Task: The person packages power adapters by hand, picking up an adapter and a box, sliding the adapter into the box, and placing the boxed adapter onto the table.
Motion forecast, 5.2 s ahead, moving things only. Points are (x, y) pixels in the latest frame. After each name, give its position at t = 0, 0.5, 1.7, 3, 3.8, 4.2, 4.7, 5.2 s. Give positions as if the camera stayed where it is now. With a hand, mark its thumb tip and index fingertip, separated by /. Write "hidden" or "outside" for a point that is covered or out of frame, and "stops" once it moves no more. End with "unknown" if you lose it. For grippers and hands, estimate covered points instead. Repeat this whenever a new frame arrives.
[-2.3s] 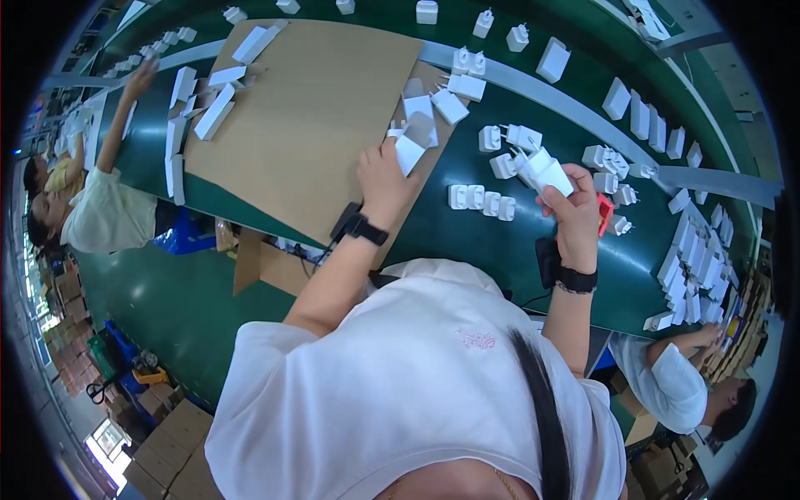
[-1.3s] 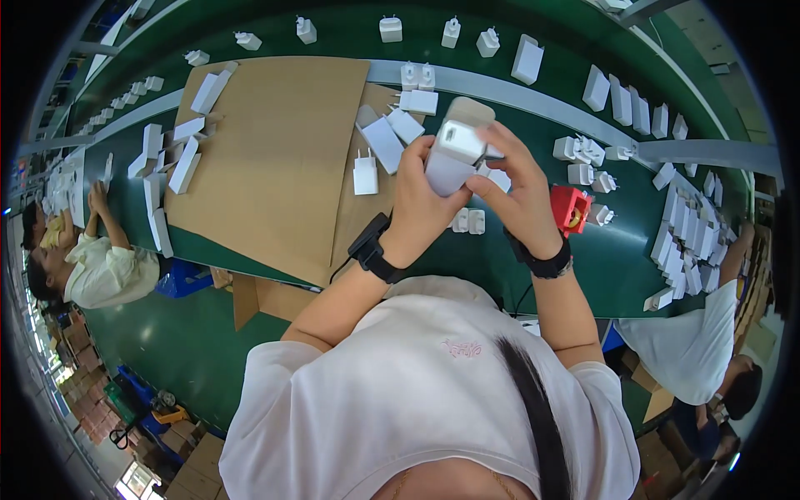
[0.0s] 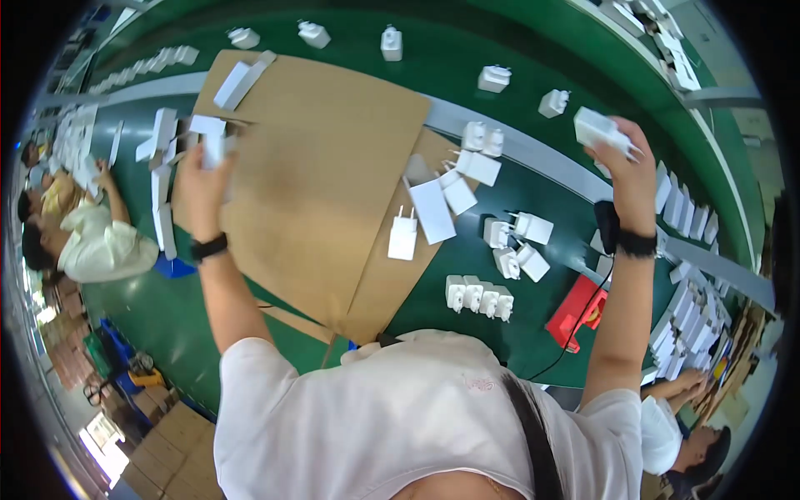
white power adapter: (601, 131) (572, 303) (515, 424) hidden hidden hidden hidden hidden
small white carton: (214, 150) (462, 258) (458, 307) (635, 170) (635, 170) (635, 170) (635, 170) hidden
white power adapter: (554, 102) (554, 102) (554, 102) (554, 102) (635, 236) (531, 304) (506, 262) hidden
small white carton: (208, 125) (208, 125) (208, 125) (208, 125) (222, 118) (422, 263) (485, 271) (629, 165)
left hand: (232, 157)/(211, 149) (481, 309)/(467, 253) (472, 419)/(501, 348) (220, 146)/(193, 131) (221, 148)/(214, 131) (424, 291)/(412, 240) (485, 302)/(480, 255) (236, 81)/(213, 65)
right hand: (598, 142)/(602, 119) (558, 317)/(590, 255) (530, 411)/(522, 409) (631, 153)/(649, 136) (631, 226)/(636, 192) (528, 314)/(552, 276) (555, 316)/(609, 255) (637, 157)/(657, 143)

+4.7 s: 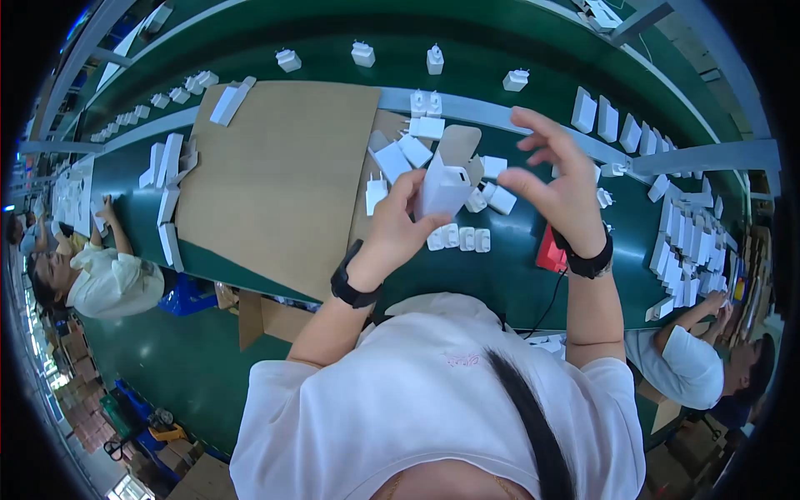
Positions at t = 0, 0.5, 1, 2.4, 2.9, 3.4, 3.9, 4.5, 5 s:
small white carton: (442, 190) (570, 106) hidden hidden hidden hidden hidden hidden hidden
white power adapter: (515, 80) (515, 80) (533, 73) hidden (503, 149) hidden hidden hidden hidden
small white carton: (228, 104) (228, 98) (257, 106) (472, 174) (455, 160) (555, 91) (579, 101) stops
white power adapter: (435, 60) (435, 60) (435, 60) (435, 60) (435, 60) (435, 60) (504, 61) (480, 24) (192, 91)
left hand: (449, 216)/(434, 176) (229, 105)/(209, 93) (271, 116)/(253, 107) (465, 197)/(448, 162) (493, 191)/(453, 136) (72, 298)/(66, 269) (75, 182)/(65, 179) (183, 131)/(171, 120) (304, 178)/(271, 135)
right hand: (498, 185)/(511, 113) (573, 95)/(590, 81) (537, 89)/(546, 73) (501, 170)/(502, 156) (498, 177)/(531, 113) (551, 75)/(554, 67) (513, 85)/(523, 77) (635, 88)/(619, 73) (444, 134)/(444, 89)

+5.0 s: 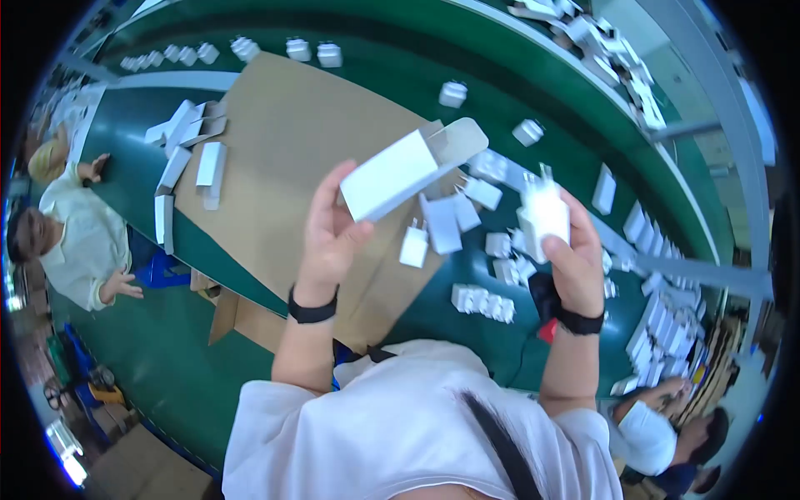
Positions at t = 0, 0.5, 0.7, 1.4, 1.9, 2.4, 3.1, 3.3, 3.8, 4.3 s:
white power adapter: (544, 217) (588, 359) (597, 404) (569, 434) (537, 374) hidden hidden hidden hidden hidden
small white carton: (394, 175) (532, 356) (535, 385) (520, 422) (546, 421) (639, 268) (654, 286) stops
white power adapter: (452, 94) (452, 94) (452, 94) (452, 94) (452, 94) (452, 94) (452, 94) (452, 94) (452, 94) (589, 149)
small white carton: hidden hidden hidden (373, 212) (373, 212) (373, 212) (373, 212) (373, 212) (373, 212) (395, 208)
left hand: (382, 229)/(352, 160) (501, 349)/(487, 301) (501, 362)/(486, 317) (475, 387)/(487, 358) (499, 382)/(499, 336) (398, 258)/(394, 236) (354, 250)/(342, 231) (210, 274)/(209, 252) (287, 270)/(269, 241) (405, 232)/(390, 197)
right hand: (548, 243)/(552, 189) (567, 344)/(587, 308) (577, 386)/(596, 353) (549, 412)/(565, 393) (562, 395)/(586, 376) (608, 209)/(626, 184) (595, 177)/(594, 159) (567, 177)/(560, 151) (545, 162)/(561, 129) (581, 150)/(585, 135)

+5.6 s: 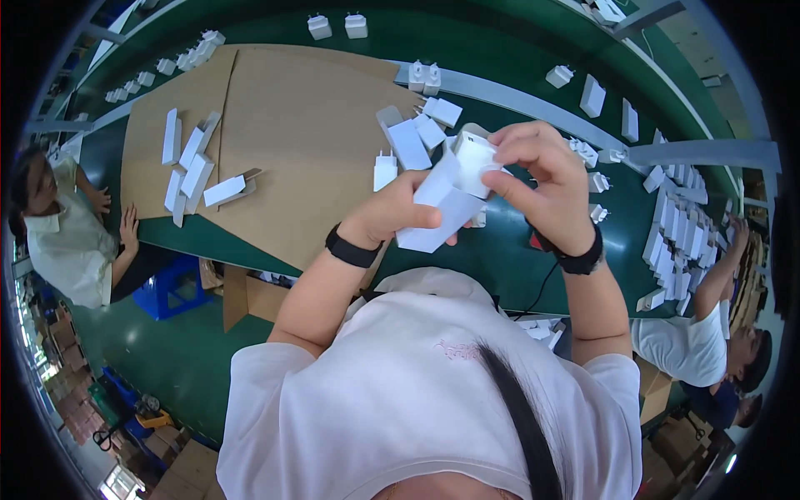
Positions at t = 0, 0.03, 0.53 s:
white power adapter: (475, 162) (476, 155) (455, 156)
left hand: (437, 218)/(475, 191) (439, 217)/(475, 188) (450, 201)/(472, 151)
right hand: (495, 176)/(500, 160) (495, 175)/(500, 160) (488, 190)/(482, 153)

